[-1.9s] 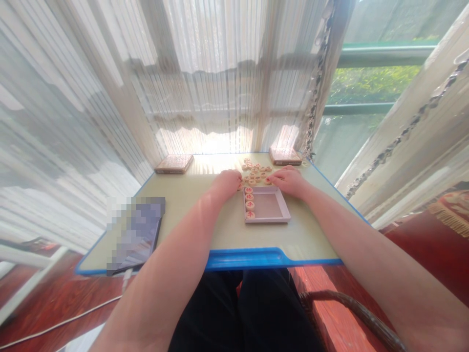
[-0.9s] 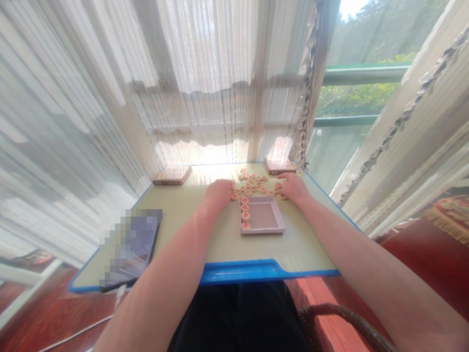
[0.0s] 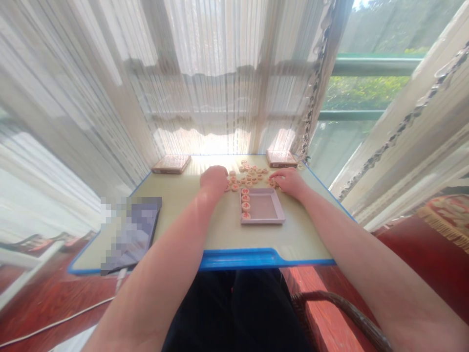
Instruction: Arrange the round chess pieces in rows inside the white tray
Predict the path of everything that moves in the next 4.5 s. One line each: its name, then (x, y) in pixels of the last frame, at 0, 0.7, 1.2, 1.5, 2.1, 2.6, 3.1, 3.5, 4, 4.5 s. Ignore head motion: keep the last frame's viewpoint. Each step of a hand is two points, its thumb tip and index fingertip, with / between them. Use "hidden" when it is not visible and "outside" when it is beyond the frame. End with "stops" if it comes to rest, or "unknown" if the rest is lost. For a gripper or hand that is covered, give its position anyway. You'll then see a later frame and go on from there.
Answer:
left hand: (221, 180)/(227, 176) (228, 185)/(236, 182) (224, 178)/(229, 173) (224, 179)/(227, 174) (229, 185)/(229, 179) (235, 182)/(231, 182) (232, 180)/(231, 182) (223, 180)/(227, 176) (232, 180)/(229, 183) (231, 182)/(229, 182)
right hand: (277, 178)/(270, 178) (269, 180)/(272, 178) (269, 180)/(269, 177) (268, 181)/(269, 181) (278, 177)/(275, 176) (267, 181)/(267, 181) stops

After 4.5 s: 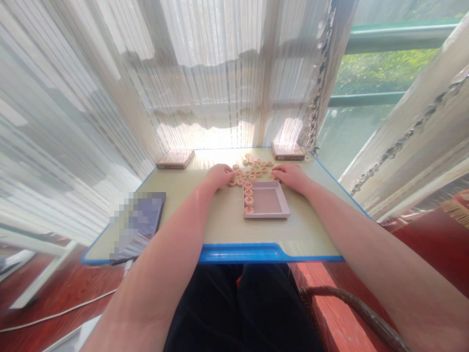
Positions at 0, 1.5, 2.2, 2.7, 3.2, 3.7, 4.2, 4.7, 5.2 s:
round wooden chess piece: (275, 176) (263, 197) (256, 202) (249, 203) (248, 205) stops
left hand: (234, 175)/(233, 176) (230, 173)/(233, 171) (232, 173)/(232, 173) (232, 174)/(232, 174) (233, 174)/(233, 175) (233, 175)/(233, 176) (233, 175)/(233, 176) (231, 168)/(233, 166) (240, 171)/(237, 172)
right hand: (273, 172)/(271, 173) (263, 198)/(262, 196) (260, 207)/(257, 200) (250, 213)/(248, 204) (250, 213)/(249, 208) (250, 212)/(250, 210) (251, 209)/(252, 210) (256, 192)/(253, 194) (260, 189)/(256, 190)

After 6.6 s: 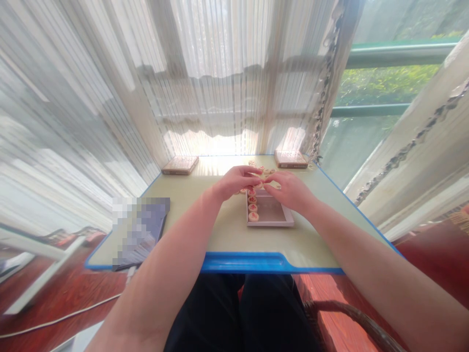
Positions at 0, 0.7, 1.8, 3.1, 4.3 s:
round wooden chess piece: (262, 182) (263, 184) (265, 184) (260, 196) (259, 196)
left hand: (263, 182)/(263, 174) (263, 183)/(263, 174) (265, 178)/(262, 182) (252, 180)/(249, 186) (256, 187)/(251, 193)
right hand: (267, 185)/(265, 184) (262, 190)/(261, 185) (265, 188)/(263, 182) (263, 198)/(264, 198) (264, 196)/(264, 197)

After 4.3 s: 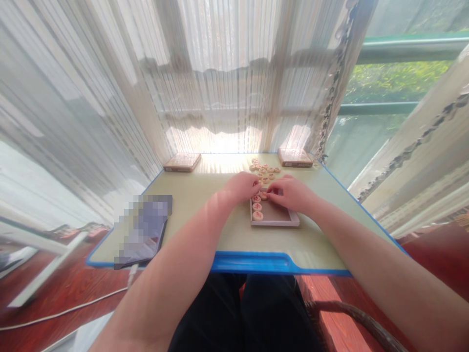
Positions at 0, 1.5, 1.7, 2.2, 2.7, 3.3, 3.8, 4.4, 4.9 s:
round wooden chess piece: hidden hidden hidden hidden hidden (242, 183) (248, 175) (267, 182) (269, 180)
left hand: (260, 186)/(254, 192) (245, 179)/(245, 179) (241, 181)/(247, 180) (241, 178)/(242, 180) (223, 169)/(228, 166) (243, 181)/(238, 185) (250, 176)/(248, 173) (270, 178)/(264, 177) (272, 182)/(266, 182)
right hand: (268, 195)/(268, 196) (270, 190)/(271, 192) (271, 188)/(271, 192) (272, 187)/(272, 191) (277, 183)/(273, 181) (280, 179)/(277, 177) (278, 181)/(275, 179) (271, 186)/(269, 191) (272, 181)/(269, 185)

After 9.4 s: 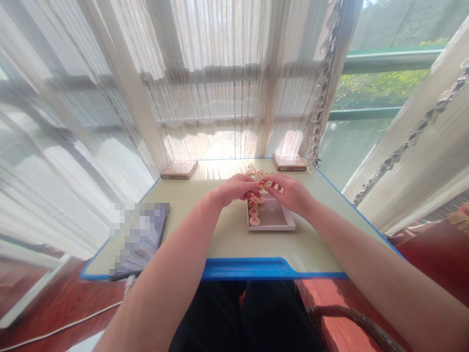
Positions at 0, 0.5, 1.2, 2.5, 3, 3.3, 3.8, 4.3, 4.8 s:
round wooden chess piece: (262, 184) (263, 185) (265, 185) (261, 196) (261, 197) (261, 198) (260, 198) (261, 198) (271, 202)
left hand: (263, 189)/(259, 193) (267, 189)/(264, 196) (266, 186)/(265, 192) (251, 179)/(253, 183) (257, 184)/(255, 190) (260, 188)/(256, 195) (257, 191)/(253, 196) (258, 190)/(254, 195) (256, 190)/(255, 193)
right hand: (266, 188)/(260, 182) (265, 190)/(260, 182) (265, 190)/(262, 182) (262, 200)/(260, 196) (261, 201)/(259, 196) (261, 201)/(258, 193) (261, 199)/(261, 196) (263, 198)/(261, 195) (272, 197)/(270, 195)

